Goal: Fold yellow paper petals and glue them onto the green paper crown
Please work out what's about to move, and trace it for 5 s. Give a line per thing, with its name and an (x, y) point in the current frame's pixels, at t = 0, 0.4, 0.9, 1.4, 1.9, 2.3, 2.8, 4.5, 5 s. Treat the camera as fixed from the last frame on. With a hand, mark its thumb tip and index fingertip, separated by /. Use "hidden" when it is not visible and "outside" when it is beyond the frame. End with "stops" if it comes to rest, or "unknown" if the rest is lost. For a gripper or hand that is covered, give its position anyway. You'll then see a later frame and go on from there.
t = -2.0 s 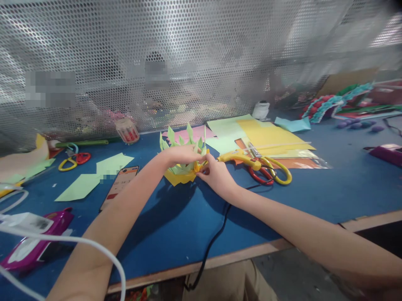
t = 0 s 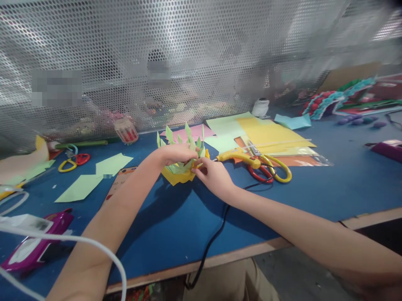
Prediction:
left hand: (197, 160)/(201, 154) (197, 160)/(200, 151) (197, 160)/(201, 154) (189, 157)/(192, 155) (179, 169)/(181, 164) (175, 170)/(179, 166) (172, 172)/(179, 168) (194, 158)/(193, 157) (194, 156)/(191, 155)
right hand: (192, 169)/(195, 167) (193, 169)/(196, 167) (196, 170)/(196, 168) (197, 162)/(200, 163) (204, 155)/(205, 157) (199, 163)/(199, 166) (181, 175)/(183, 167) (186, 163)/(187, 157) (186, 162)/(188, 157)

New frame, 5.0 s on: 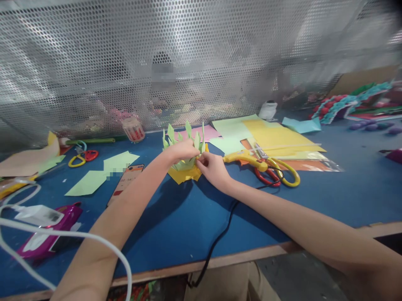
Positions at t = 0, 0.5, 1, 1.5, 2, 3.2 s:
left hand: (201, 156)/(198, 155) (198, 155)/(194, 155) (199, 154)/(195, 154) (190, 161)/(196, 156) (187, 165)/(193, 158) (188, 165)/(196, 160)

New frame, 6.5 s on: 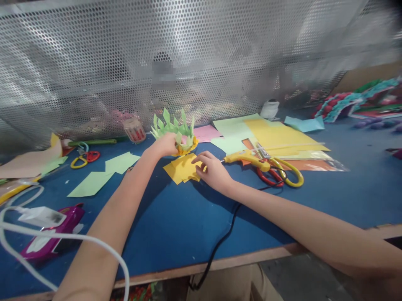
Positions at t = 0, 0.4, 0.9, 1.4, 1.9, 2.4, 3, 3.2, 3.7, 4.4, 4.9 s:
green paper crown with yellow petals: (175, 135) (169, 137) (166, 137) stops
yellow paper square: hidden hidden hidden (187, 167) (188, 169) (209, 207) (201, 196) (201, 197) (202, 197) (196, 193) (196, 193)
left hand: (183, 152)/(184, 147) (174, 140)/(171, 135) (162, 137)/(162, 129) (185, 168)/(186, 158) (184, 172)/(182, 171) (206, 219)/(216, 221) (188, 207)/(204, 207) (189, 208)/(204, 209) (192, 207)/(206, 207) (204, 196)/(205, 196) (200, 196)/(201, 200)
right hand: (197, 168)/(193, 166) (191, 170)/(191, 165) (191, 170)/(190, 164) (196, 174)/(196, 177) (223, 178)/(223, 186) (213, 178)/(216, 181) (213, 184)/(217, 181) (215, 182)/(219, 179) (215, 175)/(219, 175) (202, 192)/(208, 201) (200, 195)/(208, 203)

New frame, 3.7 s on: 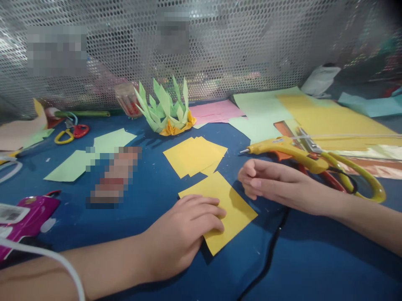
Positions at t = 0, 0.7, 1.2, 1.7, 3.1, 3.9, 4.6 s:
yellow paper square: (217, 211) (213, 216) (213, 216) (213, 216) (228, 225) (194, 195) (195, 173)
left hand: (201, 229)/(226, 235) (231, 229)/(235, 231) (220, 222)/(224, 235) (191, 229)/(193, 243) (209, 236)/(218, 227) (198, 213)/(217, 215) (183, 187)/(192, 179)
right hand: (250, 181)/(254, 180) (227, 221)/(236, 234) (223, 228)/(234, 237) (225, 254)/(230, 232) outside/(224, 223) (262, 280)/(257, 274) (235, 214)/(233, 222)

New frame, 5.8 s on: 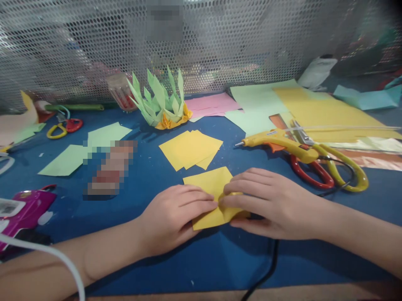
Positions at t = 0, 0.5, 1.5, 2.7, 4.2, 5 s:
yellow paper square: (215, 198) (219, 197) (217, 192) (216, 190) (223, 189) (218, 191)
left hand: (207, 217)/(218, 209) (198, 206)/(211, 191) (214, 227)/(216, 202) (213, 229)/(217, 202) (200, 202)/(199, 193) (204, 211)/(208, 204)
right hand: (233, 218)/(224, 207) (235, 195)/(229, 199) (227, 180)/(220, 183) (230, 196)/(219, 202) (242, 184)/(229, 171) (239, 205)/(234, 205)

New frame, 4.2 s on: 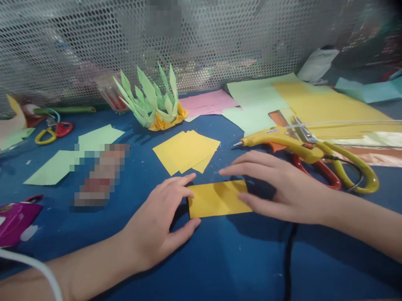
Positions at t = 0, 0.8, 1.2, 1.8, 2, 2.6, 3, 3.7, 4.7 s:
yellow paper square: (219, 199) (214, 201) (212, 191) (210, 189) (210, 189) (210, 190) (213, 192) (216, 193) (219, 184)
left hand: (193, 215)/(192, 203) (198, 226)/(202, 216) (195, 221)/(203, 216) (196, 226)/(208, 217) (201, 231)/(207, 220) (200, 231)/(207, 220) (200, 236)/(208, 221) (200, 235)/(199, 229) (201, 240)/(218, 212)
right hand: (240, 193)/(225, 179) (237, 219)/(231, 216) (228, 197)/(237, 204) (225, 194)/(231, 196) (227, 195)/(233, 196) (226, 192)/(233, 196) (230, 202)/(214, 214) (260, 181)/(264, 200) (261, 206)/(233, 216)

